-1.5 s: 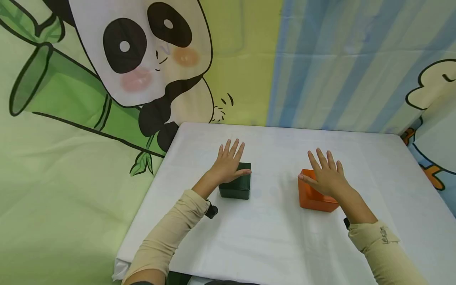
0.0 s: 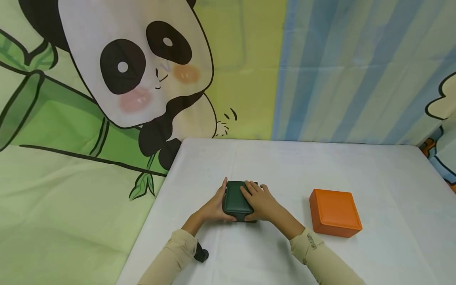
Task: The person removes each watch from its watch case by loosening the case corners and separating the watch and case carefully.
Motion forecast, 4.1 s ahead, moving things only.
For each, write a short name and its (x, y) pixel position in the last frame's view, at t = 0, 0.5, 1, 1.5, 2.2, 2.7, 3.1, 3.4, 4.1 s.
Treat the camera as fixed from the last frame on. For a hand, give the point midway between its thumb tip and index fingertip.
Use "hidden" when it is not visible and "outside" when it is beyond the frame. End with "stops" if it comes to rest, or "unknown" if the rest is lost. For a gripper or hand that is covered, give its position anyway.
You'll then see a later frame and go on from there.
dark green watch case: (239, 201) (240, 200) (240, 200) (241, 200) (242, 194) stops
right hand: (241, 204) (241, 201) (241, 195) (240, 186) (248, 163) (235, 183) (237, 201) stops

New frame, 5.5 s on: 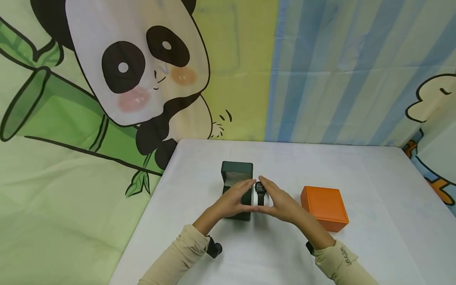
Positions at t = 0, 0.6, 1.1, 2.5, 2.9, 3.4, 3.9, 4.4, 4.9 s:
white watch cushion: (260, 196) (261, 195) (260, 194) (258, 187) (259, 191) (257, 187) (256, 187) stops
right hand: (255, 193) (258, 192) (255, 189) (256, 184) (254, 189) (255, 185) (256, 183) (255, 186) (256, 187)

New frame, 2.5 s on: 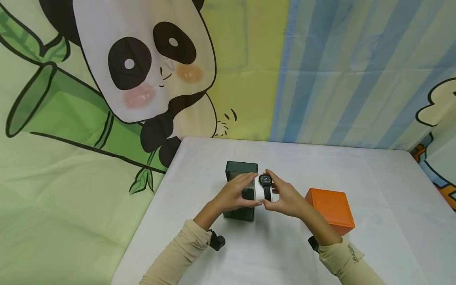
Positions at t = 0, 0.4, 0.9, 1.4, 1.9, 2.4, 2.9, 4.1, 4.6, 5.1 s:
white watch cushion: (263, 188) (264, 192) (263, 189) (261, 189) (260, 190) (259, 191) (260, 191) (258, 195) (257, 197) (255, 200)
left hand: (258, 189) (257, 192) (258, 190) (257, 190) (256, 191) (254, 190) (254, 190) (253, 194) (252, 197) (250, 199)

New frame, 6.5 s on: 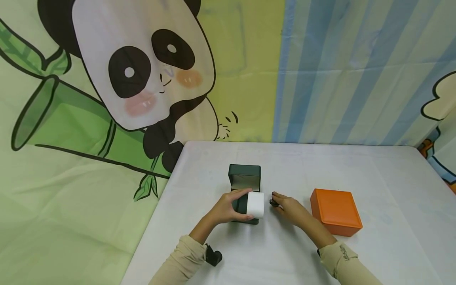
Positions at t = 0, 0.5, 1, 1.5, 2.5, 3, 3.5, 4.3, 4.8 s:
white watch cushion: (255, 204) (256, 205) (255, 206) (255, 207) (254, 203) (246, 199) (244, 202) stops
left hand: (250, 204) (251, 205) (251, 206) (250, 206) (248, 203) (241, 198) (240, 202) (240, 205) (238, 201)
right hand: (272, 204) (272, 209) (270, 214) (269, 217) (254, 201) (245, 199) (243, 202) (243, 206) (243, 206)

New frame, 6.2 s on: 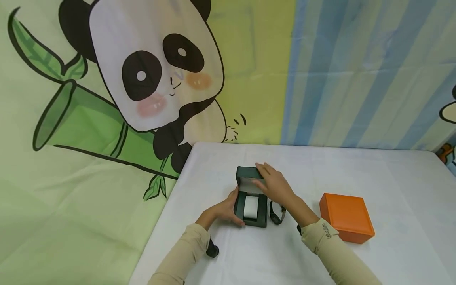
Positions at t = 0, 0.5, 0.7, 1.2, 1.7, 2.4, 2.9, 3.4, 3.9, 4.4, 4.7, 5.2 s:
left hand: (240, 203) (241, 205) (242, 206) (242, 207) (242, 205) (242, 204) (240, 202) (282, 192) (328, 208) stops
right hand: (254, 174) (256, 182) (256, 187) (256, 197) (256, 205) (256, 212) (260, 210) (315, 194) (345, 213) (347, 215) (347, 211) (346, 202)

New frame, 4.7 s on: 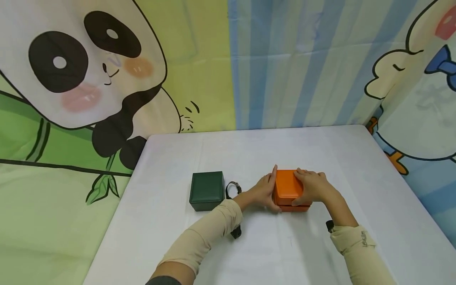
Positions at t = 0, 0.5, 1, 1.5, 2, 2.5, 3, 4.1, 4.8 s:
black wristwatch: hidden (292, 194) (292, 194) (292, 194) (292, 194) (292, 193) (291, 192) (287, 193) (249, 184)
white watch cushion: hidden (290, 197) (290, 197) (290, 197) (290, 197) (288, 195) (288, 194) (282, 194) (246, 184)
left hand: (279, 188) (277, 189) (276, 190) (276, 190) (276, 190) (276, 190) (276, 190) (275, 192) (245, 184)
right hand: (293, 188) (291, 180) (291, 170) (299, 151) (301, 161) (290, 188) (288, 195) (283, 195) (248, 185)

